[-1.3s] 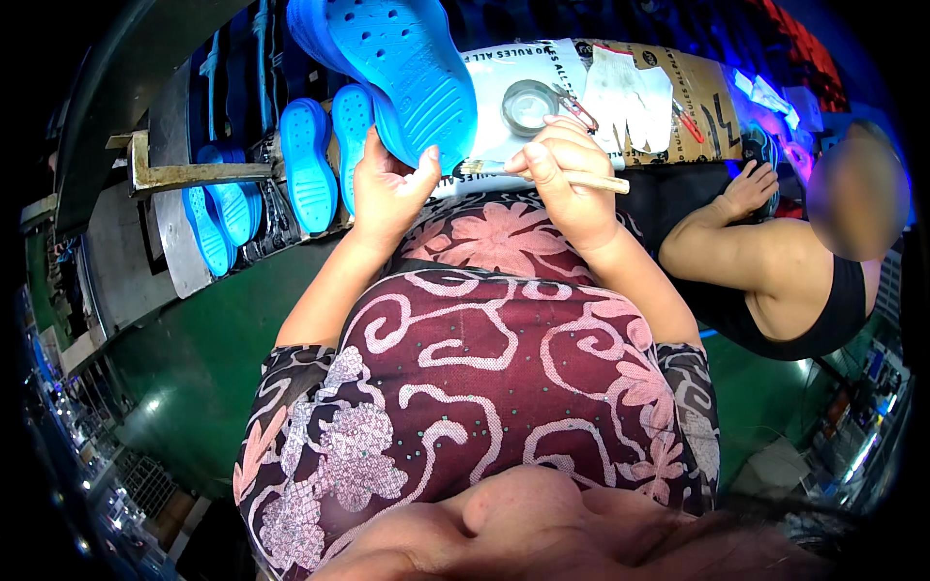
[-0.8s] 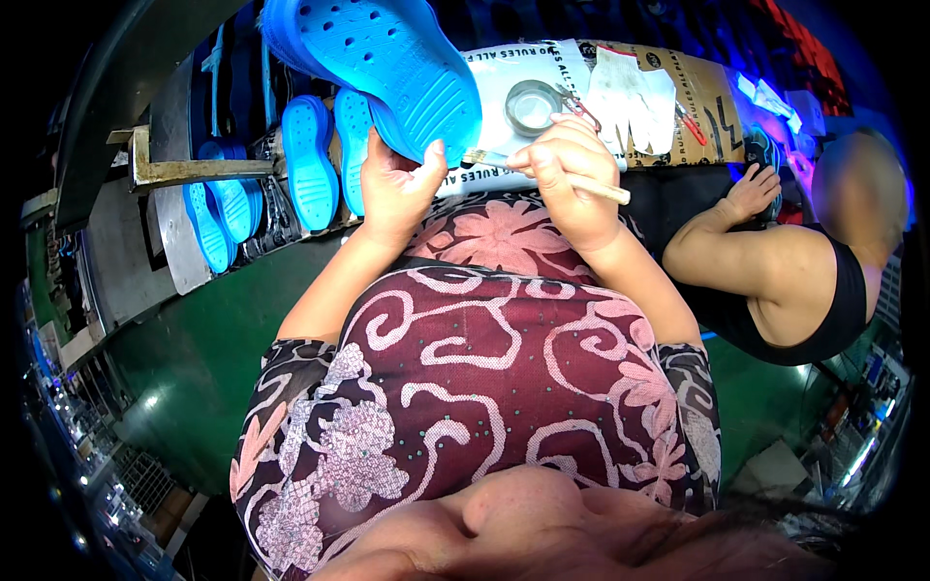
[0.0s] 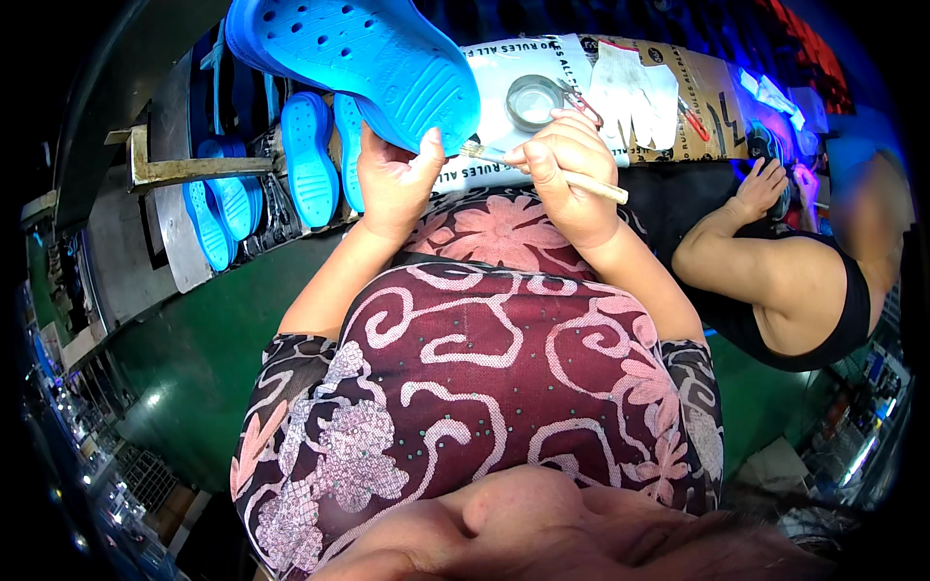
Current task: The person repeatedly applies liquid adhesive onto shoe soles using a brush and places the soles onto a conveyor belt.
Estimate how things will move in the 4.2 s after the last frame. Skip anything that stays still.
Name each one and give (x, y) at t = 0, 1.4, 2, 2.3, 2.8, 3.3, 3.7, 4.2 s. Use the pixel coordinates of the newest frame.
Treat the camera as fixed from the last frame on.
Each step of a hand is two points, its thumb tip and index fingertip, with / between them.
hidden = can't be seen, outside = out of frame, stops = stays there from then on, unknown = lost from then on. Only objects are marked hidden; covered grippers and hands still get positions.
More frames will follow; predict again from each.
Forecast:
wooden-handled brush: (549, 171) (554, 173) (580, 178) (621, 174) (644, 187) (617, 171) (621, 154) (573, 111)
stack of blue shoe soles: (369, 61) (375, 65) (359, 59) outside hidden hidden hidden hidden
stack of blue shoe soles: (310, 158) (310, 158) (310, 158) (310, 158) (307, 166) (305, 169) (313, 155) (328, 153)
left hand: (440, 130)/(407, 97) (444, 138)/(407, 100) (439, 125)/(398, 88) (434, 112)/(405, 48) unknown
right hand: (535, 145)/(527, 162) (543, 155)/(535, 163) (573, 147)/(559, 164) (630, 145)/(598, 162) (659, 164)/(626, 172) (627, 148)/(598, 159) (624, 132)/(596, 144) (558, 101)/(560, 106)

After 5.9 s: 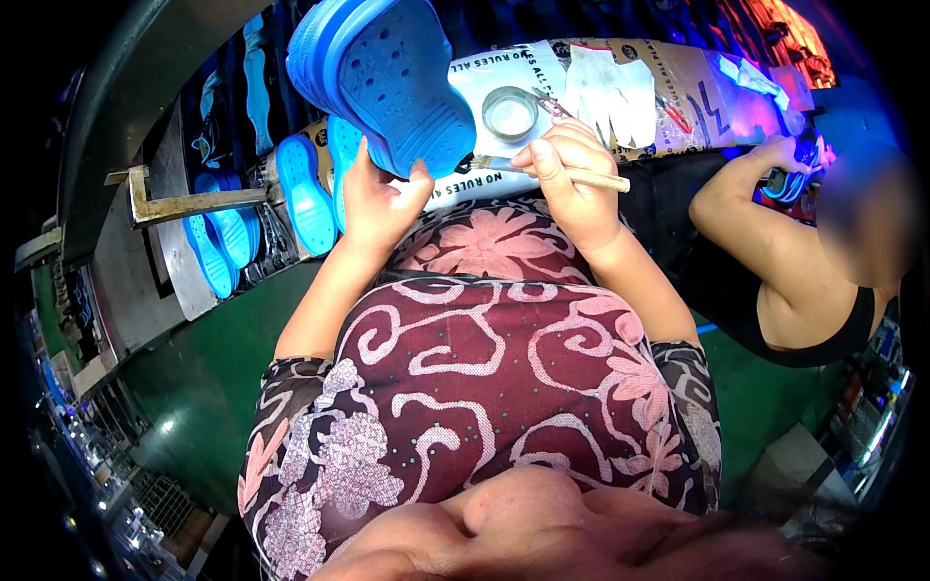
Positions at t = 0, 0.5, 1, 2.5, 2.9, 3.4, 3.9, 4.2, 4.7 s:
wooden-handled brush: (552, 171) (545, 174) (544, 181) (612, 174) (612, 170) (585, 158) (577, 163) (586, 157) (535, 179)
stack of blue shoe soles: (344, 160) (344, 160) (344, 160) (344, 160) (350, 164) (354, 167) (351, 168) (355, 118) (395, 82)
right hand: (527, 147)/(528, 164) (520, 153)/(525, 166) (515, 165)/(515, 175) (609, 145)/(587, 159) (615, 147)/(592, 158) (583, 134)/(561, 150) (569, 140)/(551, 155) (585, 130)/(565, 151) (514, 154)/(514, 172)

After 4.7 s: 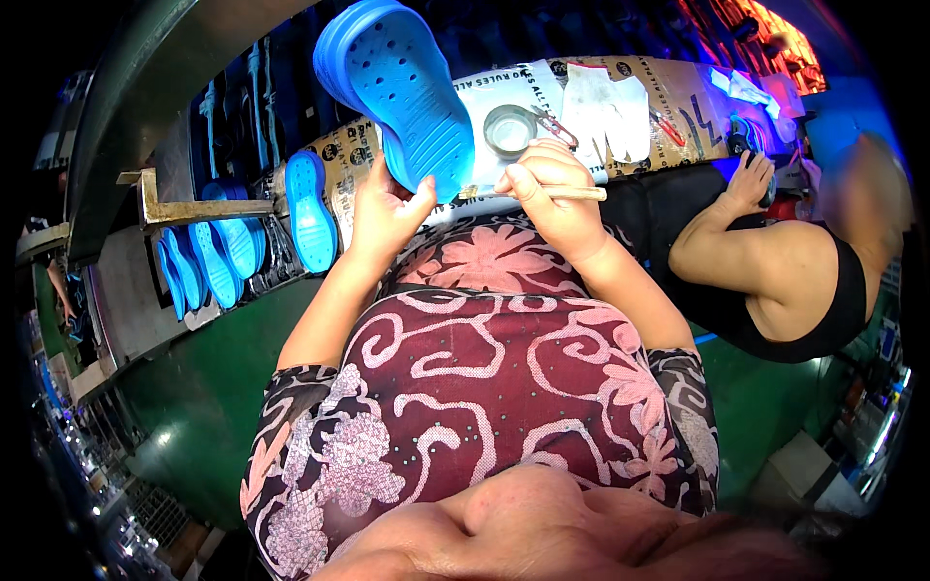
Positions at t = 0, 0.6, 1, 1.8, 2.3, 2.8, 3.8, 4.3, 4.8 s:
wooden-handled brush: (533, 192) (536, 193) (541, 199) (546, 195) (546, 194) (597, 194) (576, 175) stops
stack of blue shoe soles: (403, 99) (406, 102) (395, 104) (395, 105) (397, 103) (619, 55) hidden hidden hidden
stack of blue shoe soles: (310, 211) (310, 211) (310, 211) (310, 211) (310, 211) (310, 211) (305, 210) (325, 189) (348, 205)
left hand: (432, 178)/(415, 148) (434, 178)/(415, 148) (435, 176)/(414, 145) (441, 176)/(418, 142) (439, 177)/(422, 149) (485, 152)/(489, 71) (306, 233)/(276, 212) (321, 217)/(318, 215) (342, 242)/(353, 239)
right hand: (512, 169)/(513, 186) (516, 173)/(518, 189) (519, 183)/(523, 194) (524, 171)/(521, 188) (526, 172)/(528, 188) (583, 170)/(572, 184) (576, 151)/(555, 167) (578, 155)/(560, 171) (574, 148)/(555, 169)

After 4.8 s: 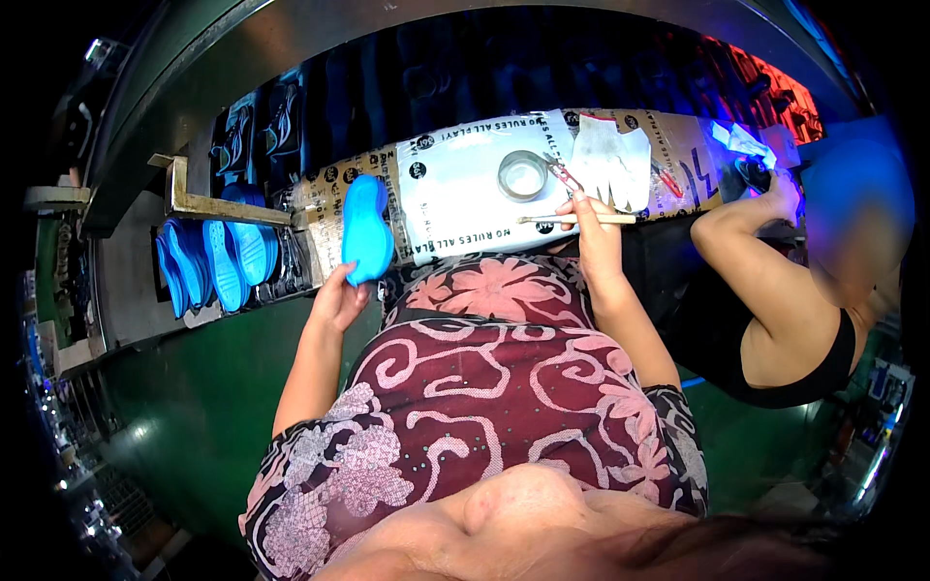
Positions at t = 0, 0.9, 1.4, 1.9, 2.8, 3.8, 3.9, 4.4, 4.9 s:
wooden-handled brush: (577, 218) (536, 225) (539, 228) (543, 226) (536, 234) (617, 242) (619, 245) (612, 238) (564, 212)
stack of blue shoe soles: (366, 228) (445, 133) (446, 138) (433, 139) (435, 146) (795, 30) hidden hidden hidden
left hand: (354, 264)/(363, 262) (452, 213)/(438, 187) (451, 217)/(440, 190) (451, 214)/(435, 188) (454, 218)/(441, 196) (739, 14)/(734, 19) outside (396, 196)/(404, 191) (259, 260)/(269, 264)
right hand: (580, 195)/(561, 213) (521, 206)/(521, 221) (523, 206)/(521, 222) (528, 203)/(523, 220) (523, 212)/(521, 228) (621, 219)/(599, 231) (623, 220)/(601, 232) (621, 215)/(601, 230) (577, 185)/(561, 202)

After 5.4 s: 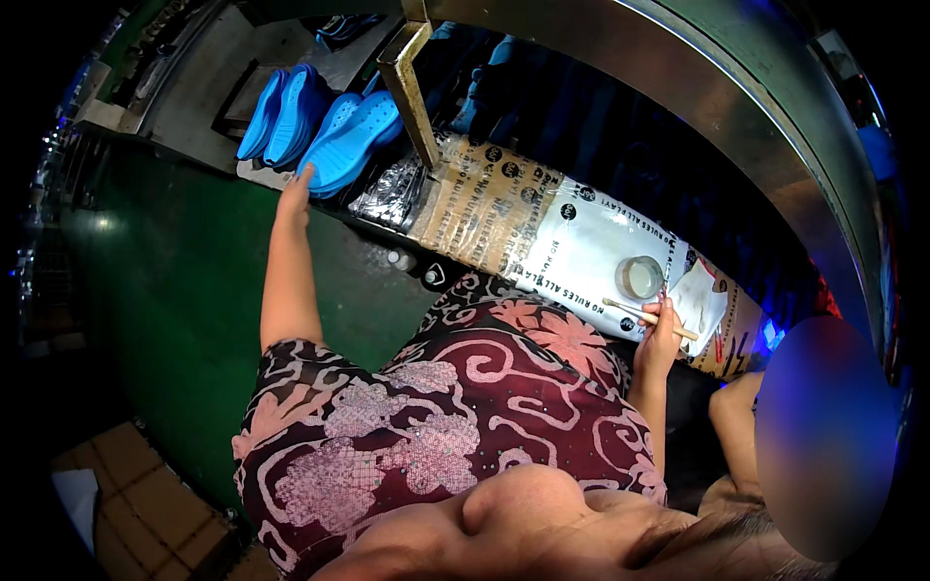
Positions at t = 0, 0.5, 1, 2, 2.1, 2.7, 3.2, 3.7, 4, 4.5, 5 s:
wooden-handled brush: (650, 318) (659, 320) (659, 332) (665, 295) (664, 293) (678, 305) (698, 324) (673, 322) (675, 328) (671, 326) (661, 329)
stack of blue shoe soles: (353, 144) (360, 231) (488, 202) (539, 227) (540, 227) (577, 219) (655, 193) (671, 213) (670, 218) (664, 223) (659, 223)
stack of blue shoe soles: (333, 125) (342, 198) (470, 169) (502, 199) stops
left hand: (309, 162)/(305, 167) (306, 239)/(314, 237) (422, 222)/(400, 200) (493, 254)/(492, 248) (494, 254)/(494, 249) (538, 240)/(540, 236) (611, 250)/(609, 222) (621, 267)/(623, 235) (617, 269)/(621, 237) stops
right hand: (672, 303)/(650, 308) (678, 304)/(660, 311) (679, 318)/(660, 321) (661, 282)/(658, 286) (660, 282)/(657, 286) (689, 294)/(670, 292) (714, 314)/(691, 311) (673, 302)/(661, 306) (674, 306)/(664, 311) (669, 304)/(660, 312) (661, 310)/(649, 314)

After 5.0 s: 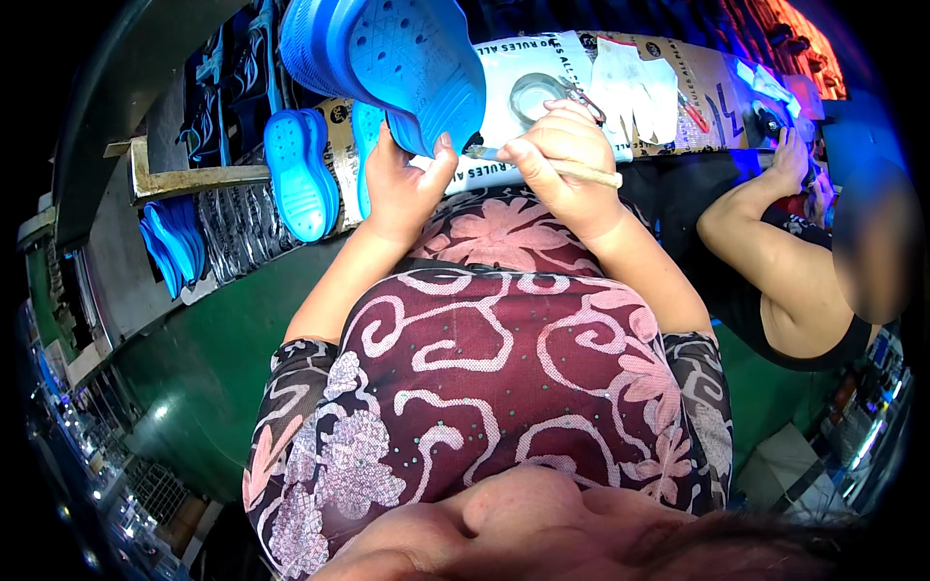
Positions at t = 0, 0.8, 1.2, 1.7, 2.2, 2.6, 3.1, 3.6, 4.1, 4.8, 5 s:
wooden-handled brush: (543, 164) (549, 151) (566, 147) (599, 145) (632, 143) (646, 161) (650, 169) (612, 145) (574, 132) (547, 152) (561, 152)
stack of blue shoe soles: (398, 67) (393, 70) (383, 71) (386, 78) (439, 82) hidden hidden hidden hidden hidden hidden
stack of blue shoe soles: (301, 173) (301, 173) (301, 173) (301, 173) (301, 173) (301, 173) (301, 173) (299, 168) (312, 98) (383, 76) (382, 76)
left hand: (449, 142)/(422, 106) (447, 140)/(427, 116) (444, 140)/(419, 116) (424, 137)/(391, 103) (439, 136)/(446, 111) unknown
right hand: (517, 145)/(517, 155) (521, 130)/(520, 143) (534, 128)/(542, 140) (599, 117)/(577, 130) (638, 120)/(608, 130) (656, 138)/(626, 146) (656, 147)/(630, 154) (620, 120)/(597, 135) (572, 100)/(547, 120) (519, 130)/(513, 146) (534, 128)/(532, 146)

